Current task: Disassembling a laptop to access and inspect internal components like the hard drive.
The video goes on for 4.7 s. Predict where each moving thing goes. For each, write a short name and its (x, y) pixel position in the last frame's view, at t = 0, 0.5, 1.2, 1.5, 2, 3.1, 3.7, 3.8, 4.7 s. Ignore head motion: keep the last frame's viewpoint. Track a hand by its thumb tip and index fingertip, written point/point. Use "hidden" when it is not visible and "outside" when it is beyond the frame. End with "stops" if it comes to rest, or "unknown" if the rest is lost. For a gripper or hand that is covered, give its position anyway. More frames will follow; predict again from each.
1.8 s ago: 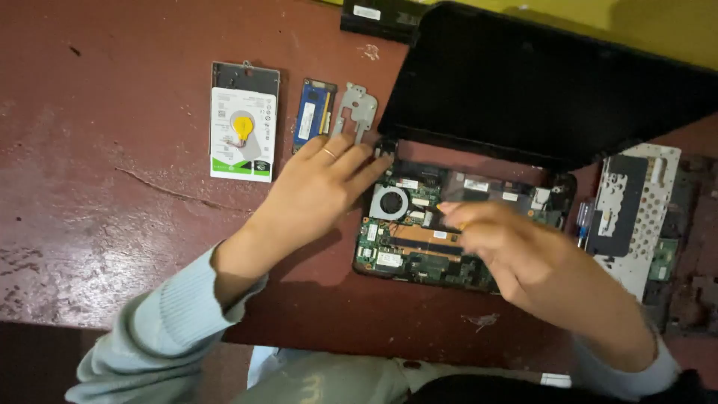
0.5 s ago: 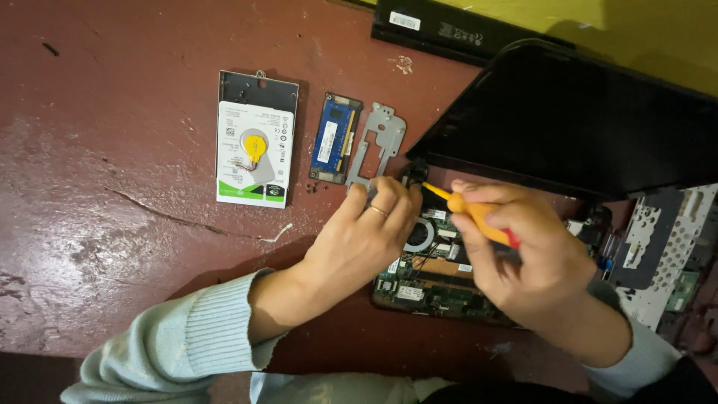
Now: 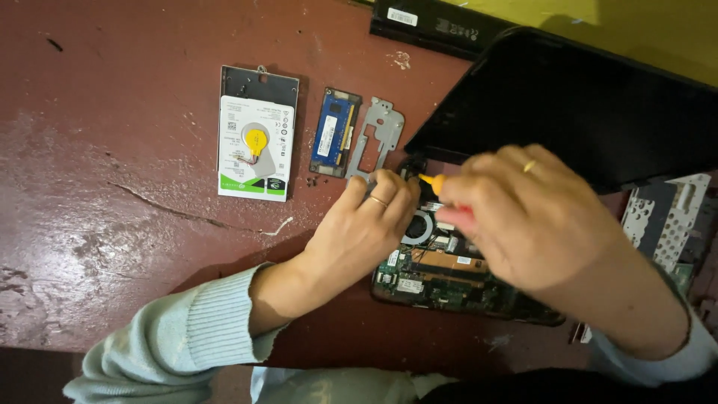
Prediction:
orange screwdriver with red cap: (442, 186) (469, 192) (694, 250) (699, 249) (645, 240) hidden hidden (679, 234) (670, 295)
left hand: (393, 200)/(406, 176) (397, 209)/(422, 178) (390, 201)/(428, 180) (375, 204)/(415, 180) (379, 205)/(415, 181) (604, 238)/(661, 218) (451, 335)/(544, 221) (451, 326)/(543, 225) (433, 340)/(497, 222)
right hand: (442, 215)/(454, 192) (453, 215)/(504, 181) outside outside (659, 256)/(697, 239) (632, 250)/(702, 233) (643, 228)/(657, 226) (669, 224)/outside (699, 270)/outside

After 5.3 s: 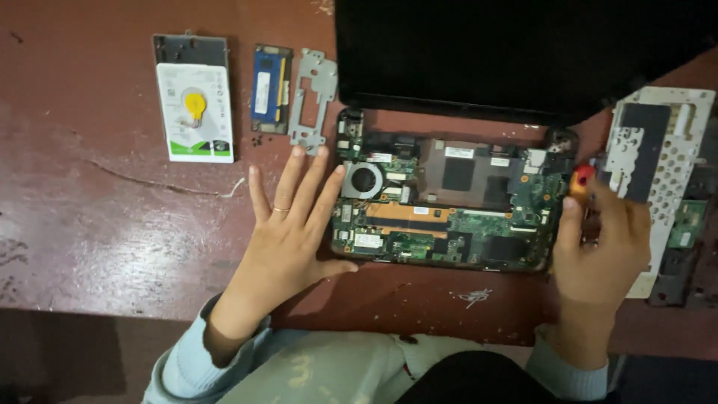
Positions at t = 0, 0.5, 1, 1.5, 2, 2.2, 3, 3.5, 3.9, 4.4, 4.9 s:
orange screwdriver with red cap: (577, 196) (574, 204) (571, 219) stops
left hand: (355, 270)/(342, 169) (368, 261)/(350, 216) (385, 279)/(380, 213) (399, 266)/(386, 197) (400, 264)/(389, 198) (411, 263)/(392, 196) (391, 270)/(378, 190) (394, 267)/(370, 201) (394, 269)/(371, 200) (378, 261)/(364, 235) (373, 255)/(362, 240)
right hand: (575, 199)/(591, 182) (551, 229)/(561, 207) (469, 247)/(484, 221) (413, 268)/(444, 204) (409, 270)/(426, 207) (420, 271)/(449, 191) (476, 270)/(516, 254) (487, 269)/(515, 258) (494, 274)/(510, 264) (415, 282)/(431, 261) (386, 288)/(398, 251)

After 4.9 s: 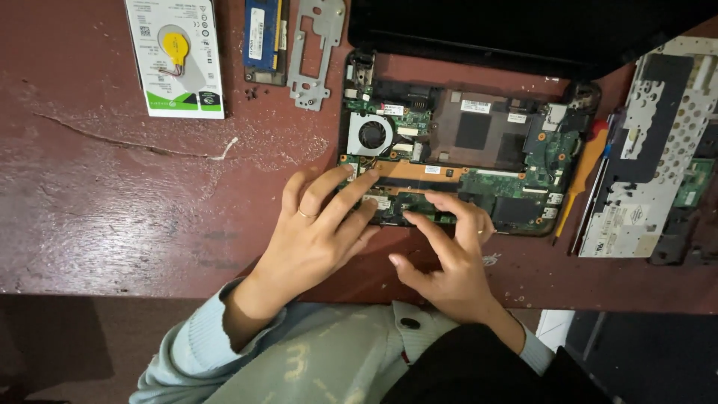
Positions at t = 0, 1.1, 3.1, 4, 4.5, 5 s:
yellow coin cell battery: (174, 45) (174, 45) (178, 66) (532, 201) (555, 156) (545, 160)
left hand: (379, 220)/(368, 204) (393, 225)/(397, 218) (181, 89)/(156, 38) (563, 231)/(565, 190) (533, 200)/(542, 178) (525, 194)/(544, 182)
right hand: (394, 254)/(405, 215) (417, 240)/(408, 220) (530, 225)/(525, 223) (528, 216)/(535, 207) (565, 169)/(572, 166) (557, 170)/(564, 170)

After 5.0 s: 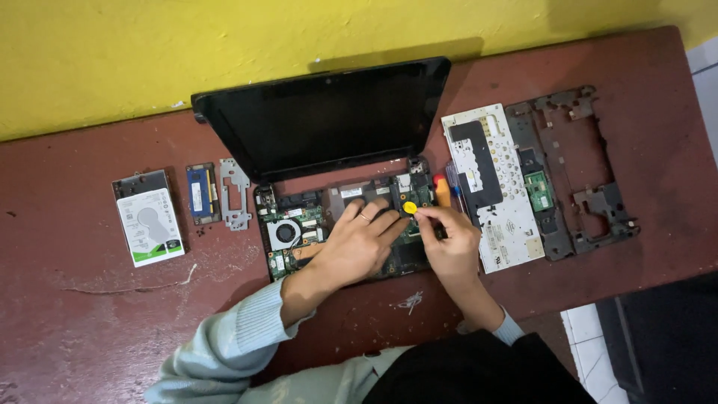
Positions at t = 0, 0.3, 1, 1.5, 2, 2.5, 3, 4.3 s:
left hand: (394, 235)/(404, 223) (390, 230)/(402, 219) (387, 235)/(408, 203) (389, 237)/(406, 210) (388, 232)/(402, 213) (388, 230)/(401, 216) (388, 229)/(393, 222) (392, 229)/(401, 215)
right hand: (417, 212)/(417, 210) (416, 211)/(415, 208) (416, 221)/(413, 216) (424, 203)/(411, 197) (423, 205)/(418, 199) (412, 188)/(422, 181) (416, 184)/(420, 184) (424, 185)/(426, 184)

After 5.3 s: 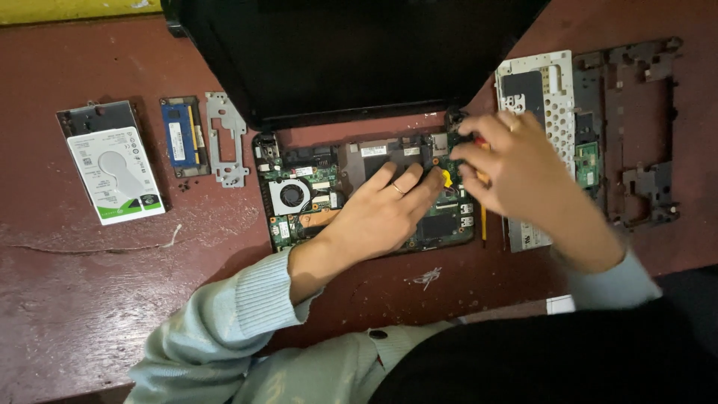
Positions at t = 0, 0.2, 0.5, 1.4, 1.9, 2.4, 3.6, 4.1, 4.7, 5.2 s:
hard drive with white and green label in caddy: (111, 163) (111, 163) (111, 163) (111, 163) (111, 163) (109, 164) (223, 279) (220, 276) (209, 275) (202, 277)
left hand: (415, 206)/(438, 185) (415, 210)/(438, 186) (411, 208)/(439, 177) (400, 222)/(431, 190) (113, 220)/(78, 175) (155, 232)/(73, 89) (243, 333)/(218, 230) (287, 292)/(172, 272) (244, 295)/(175, 267) (232, 299)/(165, 265)
right hand: (462, 172)/(459, 159) (450, 194)/(450, 184) (438, 197)/(444, 194) (437, 196)/(447, 180) (368, 247)/(357, 243) (351, 228)/(351, 227) (388, 250)/(382, 245) (405, 247)/(398, 243) (406, 239)/(399, 234) (409, 234)/(399, 232)

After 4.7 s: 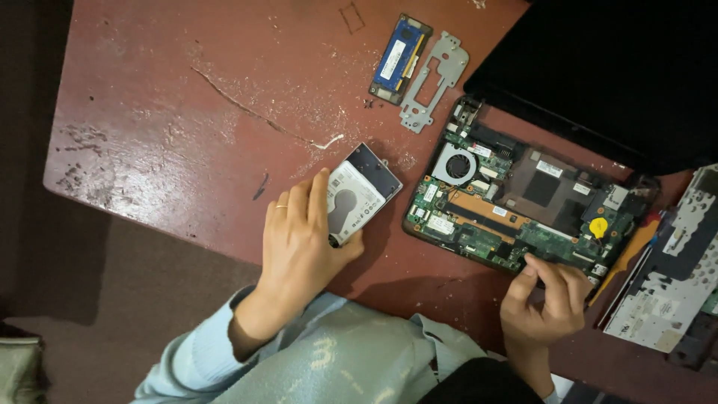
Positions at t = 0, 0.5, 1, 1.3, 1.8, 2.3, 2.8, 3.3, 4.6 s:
hard drive with white and green label in caddy: (350, 196) (351, 196) (296, 191) (280, 183) (477, 249) (557, 270) (580, 259) (577, 238) (533, 240)
left hand: (356, 231)/(325, 172) (353, 228)/(329, 165) (307, 236)/(275, 168) (293, 224)/(249, 162) (445, 285)/(494, 204) (654, 307)/(654, 142) (490, 241)/(490, 117) (376, 176)/(378, 142) (394, 169)/(377, 175)
right hand: (538, 266)/(527, 257) (537, 263)/(526, 256) (541, 264)/(531, 256) (540, 260)/(532, 252) (567, 288)/(576, 257) (611, 297)/(646, 254) (598, 279)/(639, 240) (587, 262)/(670, 219) (633, 248)/(682, 236)

